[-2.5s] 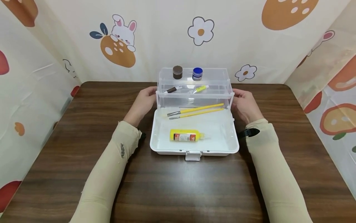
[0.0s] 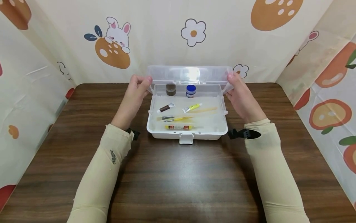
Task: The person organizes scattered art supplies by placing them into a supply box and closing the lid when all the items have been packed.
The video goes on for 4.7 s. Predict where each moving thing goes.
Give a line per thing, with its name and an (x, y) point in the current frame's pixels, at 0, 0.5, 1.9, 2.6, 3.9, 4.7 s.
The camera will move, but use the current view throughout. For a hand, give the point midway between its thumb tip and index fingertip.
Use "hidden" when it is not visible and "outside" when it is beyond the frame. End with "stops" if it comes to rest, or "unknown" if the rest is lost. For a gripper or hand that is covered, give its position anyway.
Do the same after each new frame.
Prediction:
white supply box with clear lid: (189, 104) (187, 102) (188, 98) stops
left hand: (148, 80) (150, 80) (160, 95) (161, 99) (183, 103) (184, 104)
right hand: (226, 72) (224, 76) (215, 89) (214, 92) (195, 102) (193, 105)

